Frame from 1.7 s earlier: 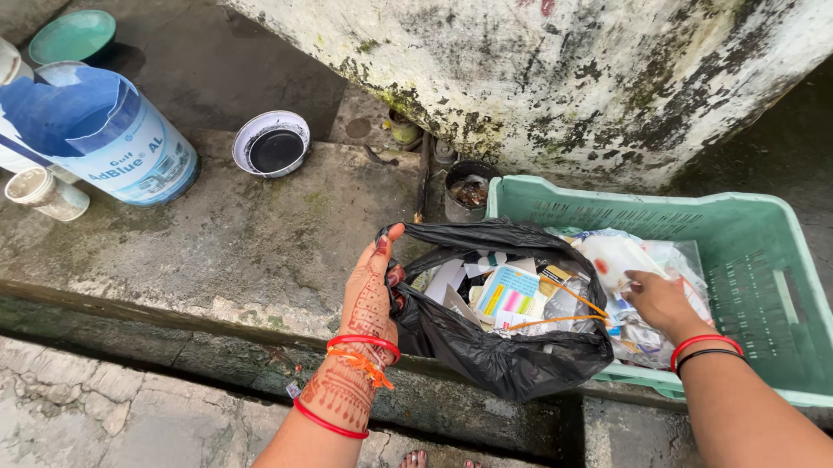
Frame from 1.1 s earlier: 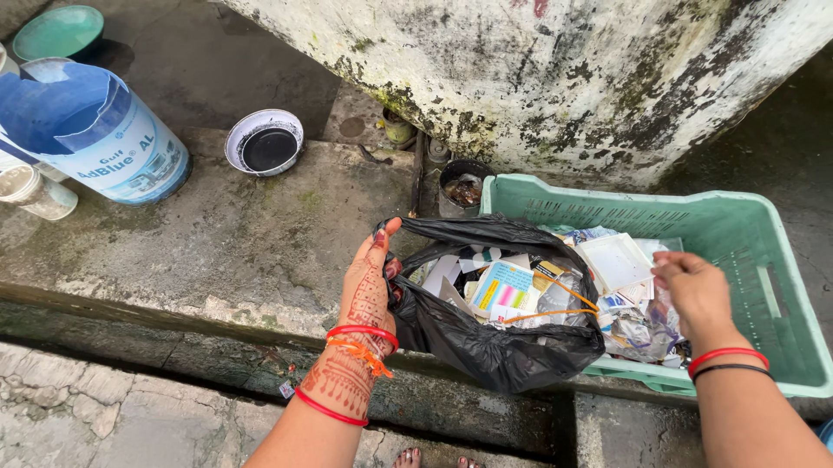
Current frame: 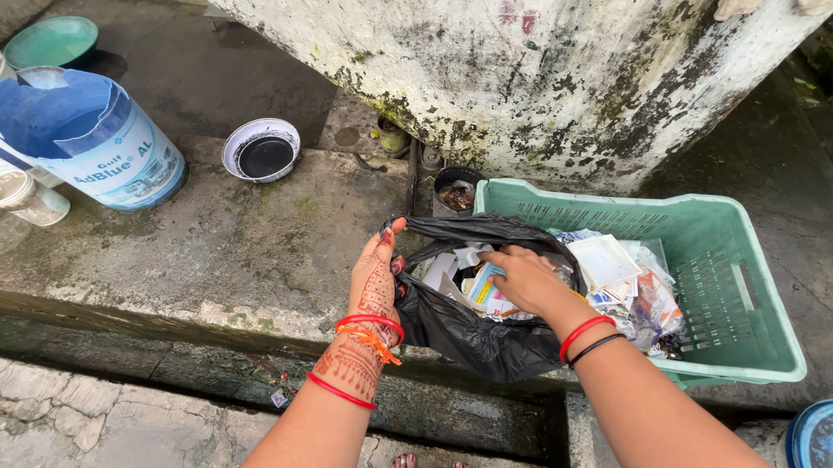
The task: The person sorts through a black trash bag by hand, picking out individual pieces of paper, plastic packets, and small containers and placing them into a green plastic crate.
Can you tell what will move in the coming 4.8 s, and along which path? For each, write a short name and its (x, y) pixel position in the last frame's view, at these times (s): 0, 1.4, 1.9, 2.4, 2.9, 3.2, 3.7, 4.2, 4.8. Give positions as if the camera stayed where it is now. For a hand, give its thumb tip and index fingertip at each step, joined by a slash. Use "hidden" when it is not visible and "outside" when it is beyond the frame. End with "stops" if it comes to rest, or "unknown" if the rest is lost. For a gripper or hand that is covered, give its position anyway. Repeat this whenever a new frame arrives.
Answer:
card with colorful stripes: (485, 286) (493, 294) (537, 243) (604, 274) (597, 279) stops
right hand: (495, 282)/(483, 258) (475, 270)/(467, 253) (570, 238)/(563, 231) (629, 290)/(635, 287) (635, 292)/(646, 286) (627, 232)/(624, 230) (497, 274)/(493, 251) (478, 281)/(483, 260) (486, 270)/(484, 265)

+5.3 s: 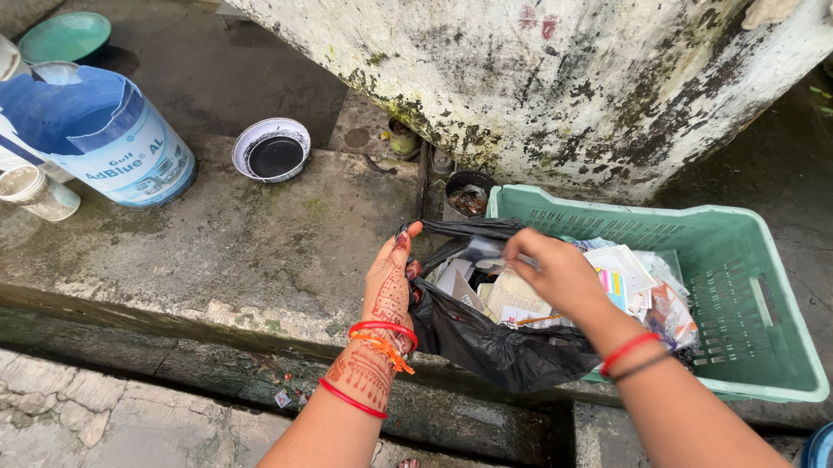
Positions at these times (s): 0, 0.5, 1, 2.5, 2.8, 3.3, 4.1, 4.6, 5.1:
clear plastic wrapper: (487, 250) (668, 276) (654, 271) hidden hidden hidden hidden hidden hidden
white mesh piece with orange string: (513, 296) (513, 296) (513, 296) (513, 296) (518, 308) (519, 306) (539, 288) (632, 168) (780, 19)
right hand: (515, 265)/(516, 259) (691, 271)/(682, 261) (689, 313)/(663, 303) (497, 291)/(485, 272) (512, 290)/(507, 265) (532, 251)/(532, 241) (579, 216)/(573, 199) (697, 127)/(711, 105) (832, 42)/outside

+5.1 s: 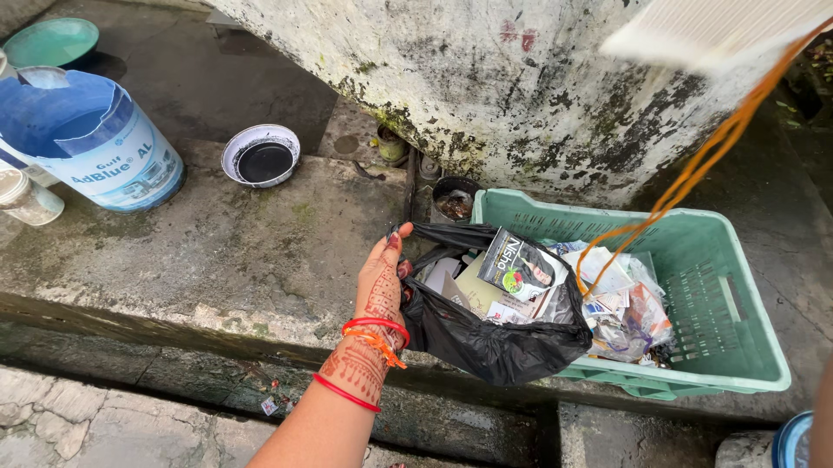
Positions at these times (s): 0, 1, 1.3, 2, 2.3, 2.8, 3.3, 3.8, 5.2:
white mesh piece with orange string: (709, 29) (733, 80) (642, 190) (606, 265) stops
right hand: (777, 56)/(789, 48) (747, 109)/(764, 104) (680, 202)/(692, 199) (622, 282)/(623, 272) (633, 278)/(630, 269) (584, 242)/(593, 255) (533, 259)/(537, 255) (520, 274)/(520, 270) (519, 294)/(519, 292)

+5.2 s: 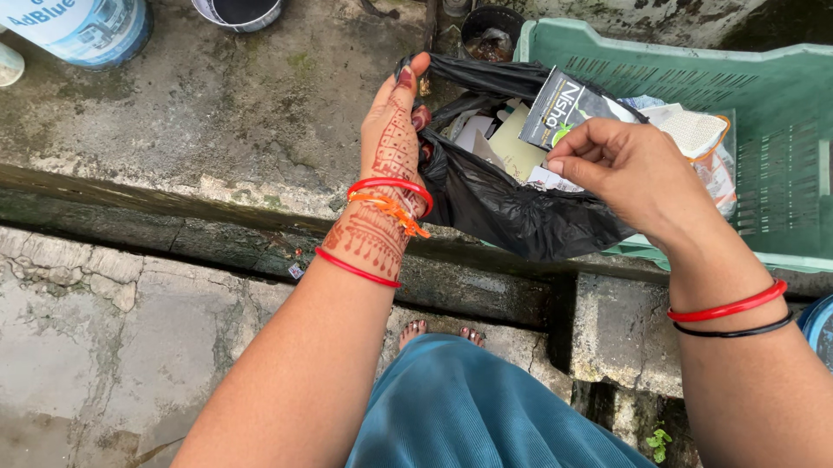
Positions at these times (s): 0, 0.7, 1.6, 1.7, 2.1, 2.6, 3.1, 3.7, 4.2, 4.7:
black Nisha sachet: (570, 114) (570, 114) (570, 114) (570, 114) (570, 114) (570, 114) (570, 114) (564, 86) (583, 98) (708, 138)
left hand: (405, 67)/(423, 60) (403, 65)/(420, 60) (394, 69)/(414, 65) (397, 69)/(417, 63) (395, 65)/(414, 57) (388, 59)/(408, 52) (393, 50)/(410, 48) (421, 84)/(432, 67) (415, 68)/(426, 51) (417, 66)/(428, 50)
right hand: (556, 166)/(556, 163) (528, 233)/(531, 234) (469, 351)/(466, 364) (473, 360)/(473, 368) (474, 374)/(473, 377) (505, 359)/(496, 356) (534, 159)/(513, 179) (538, 161)/(557, 147) (590, 133)/(603, 110) (711, 175)/(714, 171)

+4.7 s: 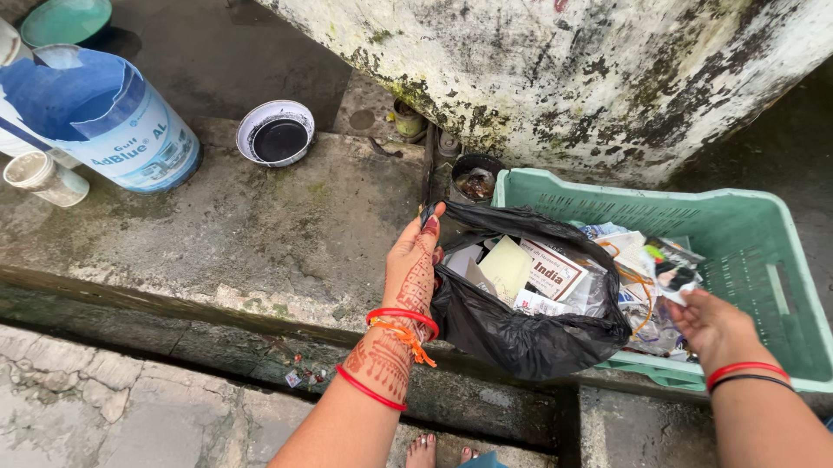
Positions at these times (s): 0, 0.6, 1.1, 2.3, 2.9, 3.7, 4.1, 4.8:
black Nisha sachet: (673, 266) (629, 262) stops
small white packet with red print: (539, 306) (539, 306) (539, 306) (579, 262) (648, 291) hidden hidden hidden
right hand: (685, 294)/(687, 291) (643, 294)/(643, 281) (605, 254)/(596, 247) (597, 262)/(594, 253) (672, 281)/(671, 274) (640, 271)/(637, 262) (568, 260)/(562, 260) (500, 283)/(507, 237)

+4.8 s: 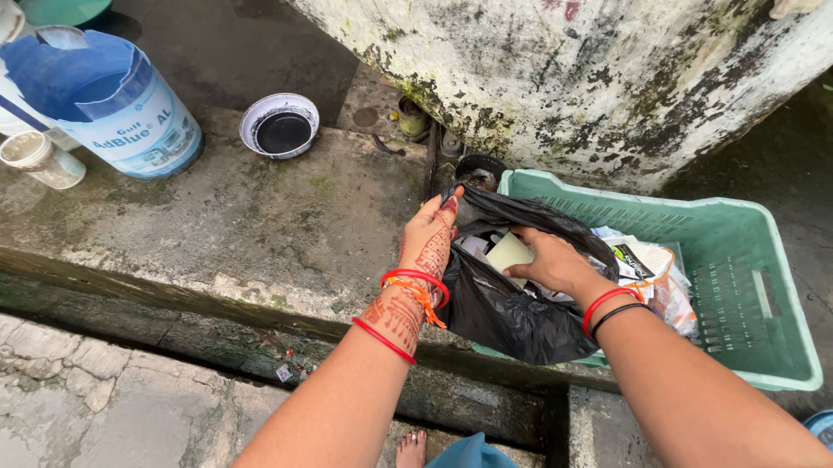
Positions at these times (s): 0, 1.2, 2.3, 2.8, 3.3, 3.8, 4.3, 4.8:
pale yellow paper slip: (509, 256) (562, 263) (629, 208) (677, 228) (679, 245) (648, 258) stops
right hand: (508, 273)/(515, 229) (592, 256)/(587, 248) (680, 202)/(682, 188) (719, 228)/(724, 217) (714, 255)/(734, 243) (682, 276)/(681, 266) (636, 288)/(639, 277) (598, 256)/(589, 257)

